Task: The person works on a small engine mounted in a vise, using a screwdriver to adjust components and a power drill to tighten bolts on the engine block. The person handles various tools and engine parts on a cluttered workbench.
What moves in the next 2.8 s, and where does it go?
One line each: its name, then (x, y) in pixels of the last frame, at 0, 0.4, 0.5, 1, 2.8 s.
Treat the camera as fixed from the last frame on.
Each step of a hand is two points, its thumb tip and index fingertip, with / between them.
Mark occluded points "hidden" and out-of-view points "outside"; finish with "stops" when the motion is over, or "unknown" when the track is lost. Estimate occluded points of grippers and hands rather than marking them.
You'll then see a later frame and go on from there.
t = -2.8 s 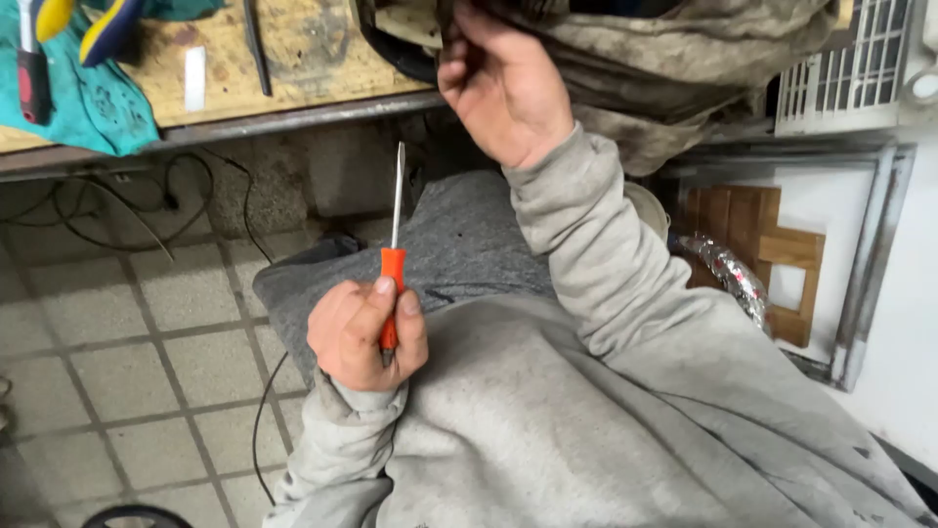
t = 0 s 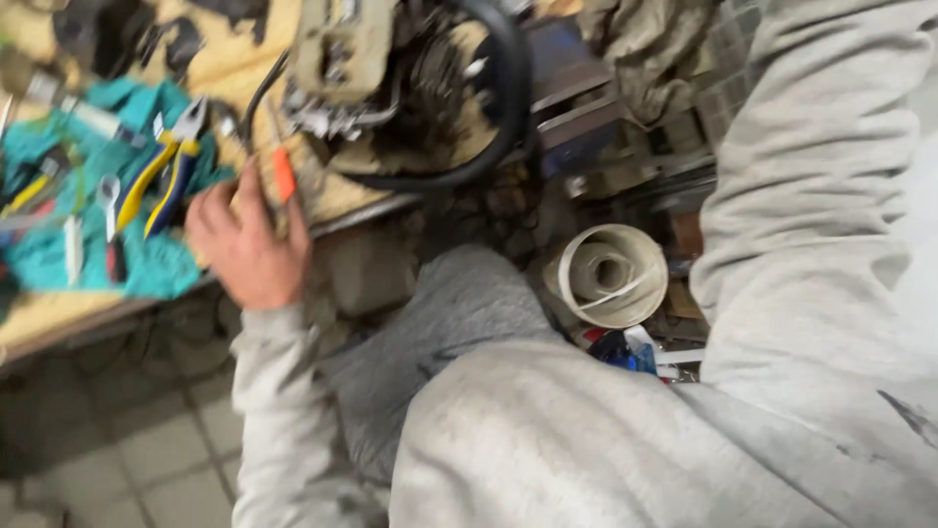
orange-handled screwdriver: (281, 164) (303, 174) stops
small engine with black loop handle: (399, 73) (399, 73) (397, 97) (377, 107) (401, 175)
left hand: (289, 201)/(251, 165) (361, 150)/(289, 87) (371, 146)/(301, 76) (348, 129)/(251, 76) (348, 179)/(329, 181)

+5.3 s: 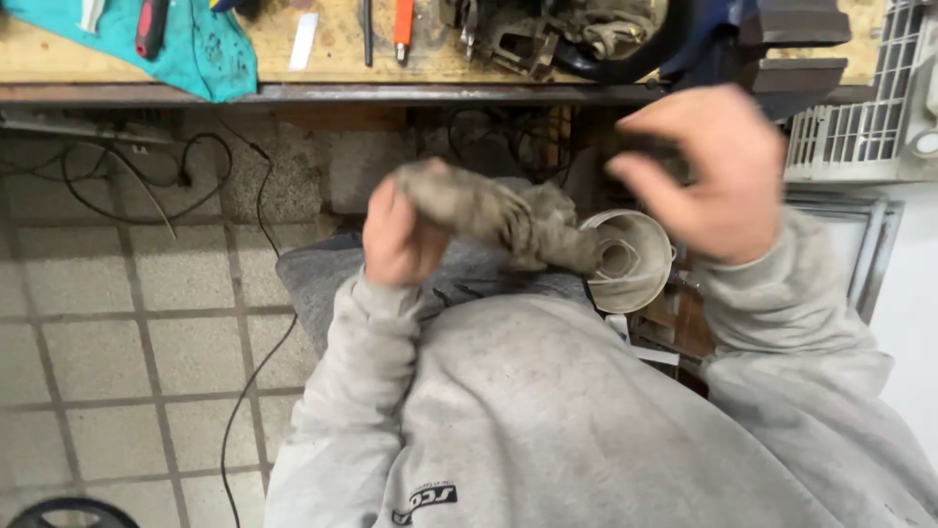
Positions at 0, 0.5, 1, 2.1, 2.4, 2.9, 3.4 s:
small engine with black loop handle: (564, 32) (555, 20) (528, 1) (533, 16) (537, 21) stops
dirty grey-brown rag: (498, 217) (519, 122) (519, 69) (519, 63) (469, 110) (478, 68) (472, 98)
left hand: (415, 199)/(452, 208) (502, 132)/(481, 63) (519, 116)/(503, 53) (502, 101)/(492, 48) (469, 131)/(460, 107) (476, 112)/(470, 77) (473, 118)/(473, 90)
right hand: (624, 155)/(636, 115) outside (673, 4)/outside (685, 16)/outside (681, 19)/outside (656, 18)/outside (661, 23)/outside

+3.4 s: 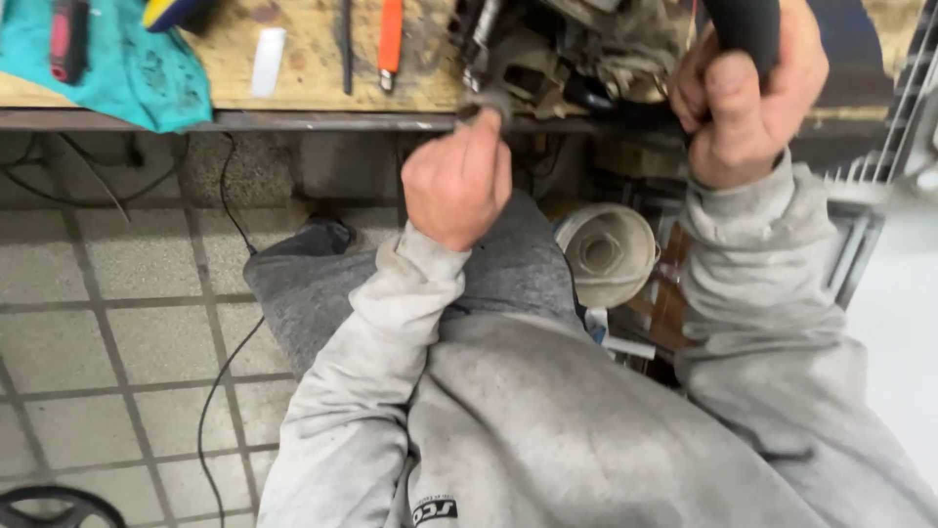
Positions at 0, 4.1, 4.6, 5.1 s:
small engine with black loop handle: (586, 44) hidden hidden (589, 83)
dirty grey-brown rag: (490, 109) hidden hidden (426, 142)

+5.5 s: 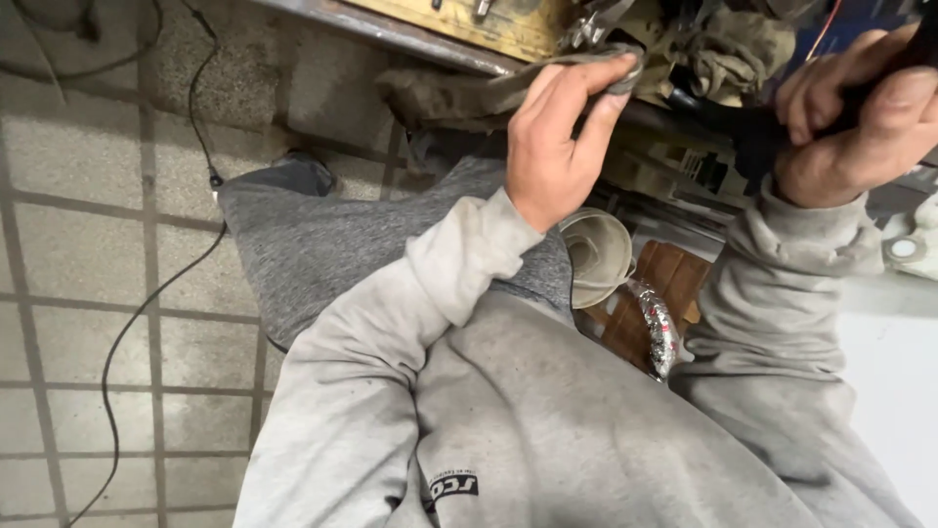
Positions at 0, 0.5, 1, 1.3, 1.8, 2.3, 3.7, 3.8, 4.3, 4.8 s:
small engine with black loop handle: (703, 38) (699, 9) outside outside outside outside outside outside outside outside
dirty grey-brown rag: (491, 91) (459, 92) (425, 94) (456, 103) (451, 102) (439, 100) (455, 100) (462, 101) (476, 105) (455, 106)
left hand: (617, 102)/(624, 67) (607, 85)/(618, 47) (576, 113)/(575, 73) (617, 120)/(597, 23) (615, 122)/(603, 18) (612, 108)/(604, 4) (613, 123)/(606, 34) (612, 108)/(609, 50) (621, 85)/(629, 48) (596, 133)/(614, 117)
right hand: (907, 80)/(887, 40) (898, 90)/(861, 70) outside/(889, 61) (932, 84)/(879, 61) (932, 88)/(874, 66) (929, 85)/(879, 64) (935, 71)/(886, 58) outside/(888, 63) (931, 61)/(884, 44) (925, 66)/(877, 43)

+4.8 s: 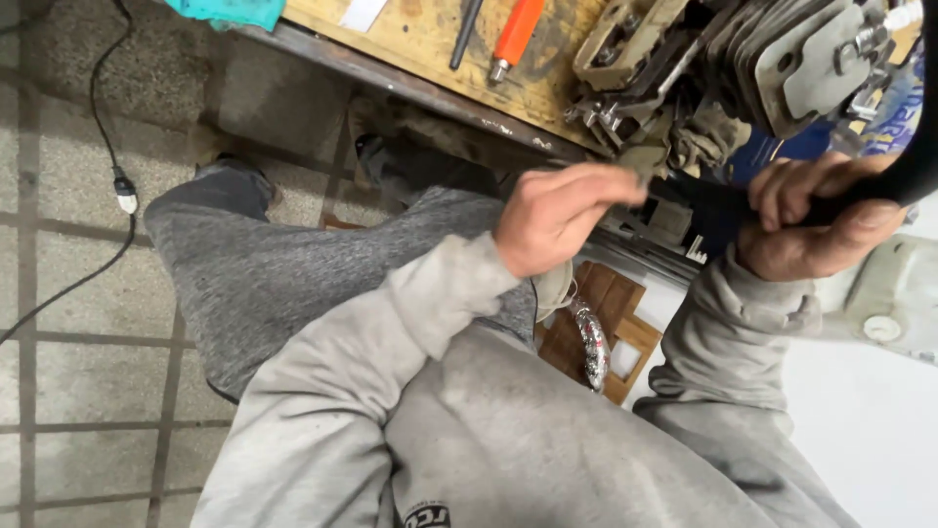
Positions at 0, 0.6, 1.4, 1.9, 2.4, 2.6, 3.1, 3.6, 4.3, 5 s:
small engine with black loop handle: (718, 70) (717, 65) (717, 61) (720, 66) (726, 93) (719, 96) (711, 79) (703, 84) (700, 85) (712, 110)
dirty grey-brown rag: (476, 154) (480, 154) (468, 146) (468, 133) (475, 139) (471, 135) (458, 143) (440, 142) (427, 134) (490, 143)
left hand: (610, 205)/(637, 198) (627, 176)/(633, 137) (642, 200)/(669, 86) (646, 197)/(668, 87) (654, 189)/(693, 84) (643, 171)/(666, 79) (626, 191)/(643, 100) (637, 175)/(657, 69) (606, 164)/(621, 143) (562, 190)/(573, 173)
right hand: (879, 213)/(842, 184) (891, 213)/(850, 184) (892, 217)/(848, 191) (890, 215)/(848, 176) (876, 202)/(833, 185) (863, 223)/(829, 190) (884, 218)/(838, 186) (882, 217)/(832, 180) (889, 224)/(839, 188) (875, 205)/(860, 143)

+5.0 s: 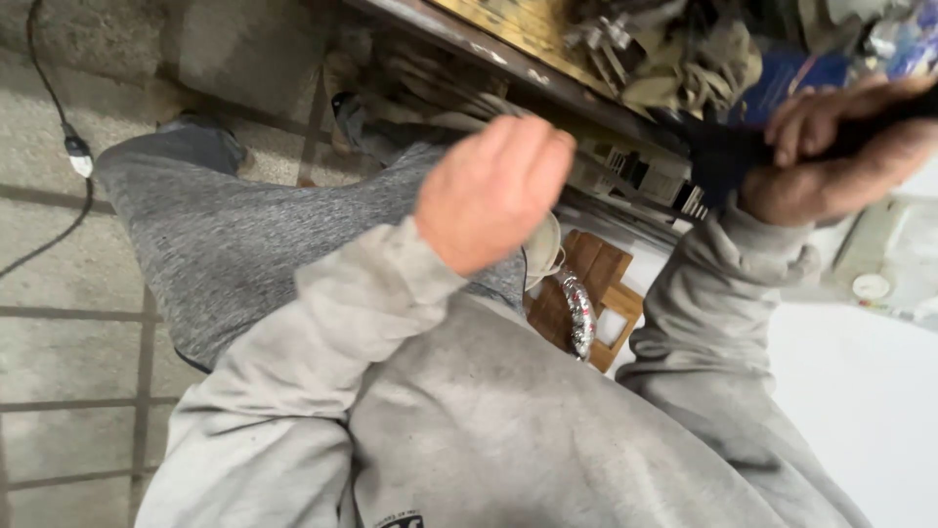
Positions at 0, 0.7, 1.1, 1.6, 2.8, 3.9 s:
small engine with black loop handle: (718, 44) (716, 90) (716, 90) (716, 90) (716, 90) (725, 74)
dirty grey-brown rag: (462, 106) (537, 166) (525, 172) (568, 173) (595, 120) (622, 74)
left hand: (548, 153)/(558, 133) (576, 165)/(588, 148) (517, 202)/(508, 187) (559, 169)/(562, 154) (540, 154)/(537, 143) (644, 107)/(656, 84)
right hand: (918, 142)/(901, 68) (508, 192)/(510, 165) (529, 159)/(525, 147) (550, 182)/(579, 130) (641, 64)/(649, 61) (633, 64)/(648, 57)

